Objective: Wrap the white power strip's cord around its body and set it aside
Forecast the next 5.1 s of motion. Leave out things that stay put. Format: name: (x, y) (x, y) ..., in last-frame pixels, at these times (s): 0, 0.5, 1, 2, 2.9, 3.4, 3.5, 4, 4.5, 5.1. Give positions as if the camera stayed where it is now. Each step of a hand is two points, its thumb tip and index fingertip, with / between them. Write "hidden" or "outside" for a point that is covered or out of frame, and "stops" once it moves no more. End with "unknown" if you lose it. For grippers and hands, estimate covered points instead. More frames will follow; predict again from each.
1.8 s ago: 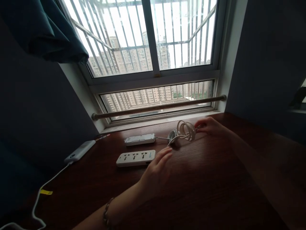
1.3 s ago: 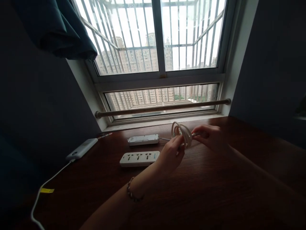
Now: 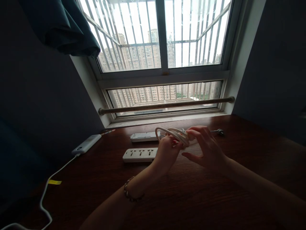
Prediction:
white power strip with red switch and cord: (142, 155) (141, 155) (142, 155) (141, 155) (142, 154) (148, 155) (149, 155) (142, 154) (141, 154) (136, 154)
left hand: (183, 143)/(188, 139) (185, 143)/(186, 143) (186, 145)/(185, 142) (188, 145)/(186, 145) (185, 149)/(189, 145) (170, 136)/(167, 130) (173, 138)/(170, 132) (187, 147)/(189, 145) (185, 146)/(178, 142) (183, 148)/(180, 152)
right hand: (186, 152)/(188, 133) (189, 145)/(185, 136) (188, 142)/(186, 135) (189, 142)/(187, 133) (193, 132)/(194, 126) (193, 131)/(193, 125) (192, 131)/(193, 125) (190, 143)/(189, 124) (187, 151)/(184, 130) (206, 132)/(196, 115)

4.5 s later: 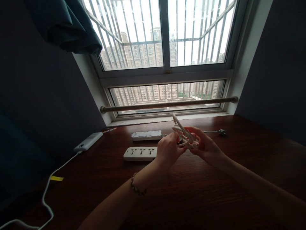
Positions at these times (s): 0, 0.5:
left hand: (187, 146)/(179, 142) (185, 148)/(182, 152)
right hand: (189, 151)/(186, 129) (209, 132)/(199, 114)

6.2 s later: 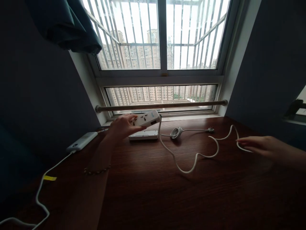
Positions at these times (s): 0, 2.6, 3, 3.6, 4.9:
white power strip with red switch and cord: (143, 119) (78, 97) (117, 101) (141, 117) (144, 122)
right hand: (247, 150)/(239, 145) (184, 170)/(178, 174) (209, 106)/(207, 107) (247, 65)/(250, 67) (183, 121)/(179, 116)

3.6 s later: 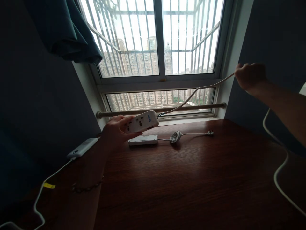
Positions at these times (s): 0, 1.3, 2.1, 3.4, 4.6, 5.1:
white power strip with red switch and cord: (139, 123) (141, 128) (144, 123) (176, 134) (180, 154) (201, 163)
left hand: (140, 133)/(135, 117) (145, 125)/(145, 125) (152, 131)/(140, 119) (168, 149)/(165, 125) (164, 156)/(176, 143) (182, 170)/(186, 148)
right hand: (240, 70)/(243, 72) (181, 126)/(177, 120) (174, 137)/(175, 139) (174, 130)/(174, 135) (176, 145)/(179, 145) (173, 134)/(179, 142)

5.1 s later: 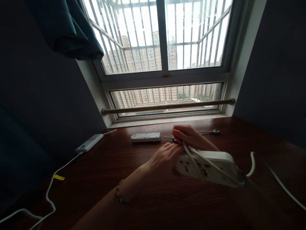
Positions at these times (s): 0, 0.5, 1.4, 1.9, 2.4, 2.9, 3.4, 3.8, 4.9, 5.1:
white power strip with red switch and cord: (203, 165) (169, 130) (168, 140) (175, 147) (188, 160) (203, 182) (179, 132) (156, 128) (173, 136) (173, 141)
left hand: (182, 171)/(187, 148) (173, 144)/(163, 127) (173, 146)/(165, 140) (173, 159)/(176, 139) (168, 163)/(179, 145) (176, 179)/(187, 156) (178, 153)/(177, 135) (155, 127)/(159, 127) (174, 152)/(170, 140) (170, 151)/(171, 134)

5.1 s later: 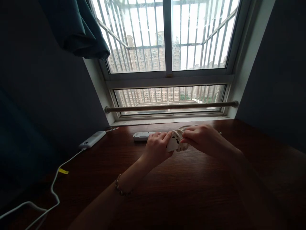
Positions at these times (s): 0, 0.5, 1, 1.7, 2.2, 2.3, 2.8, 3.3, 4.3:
white power strip with red switch and cord: (176, 141) (205, 174) (182, 127) (151, 124) (175, 147) (179, 147) (202, 166) (173, 118) (169, 141)
left hand: (173, 150)/(173, 134) (179, 167)/(190, 153) (182, 150)/(177, 134) (159, 131)/(155, 129) (172, 160)/(175, 141) (171, 160)/(176, 141) (176, 168)/(189, 154) (172, 147)/(165, 124) (167, 145)/(168, 136)
right hand: (183, 140)/(189, 142) (187, 160)/(187, 144) (179, 127)/(179, 135) (178, 138)/(179, 144) (179, 143)/(185, 144) (181, 142)/(186, 142) (193, 157)/(196, 141) (173, 132)/(182, 136) (170, 148)/(165, 138)

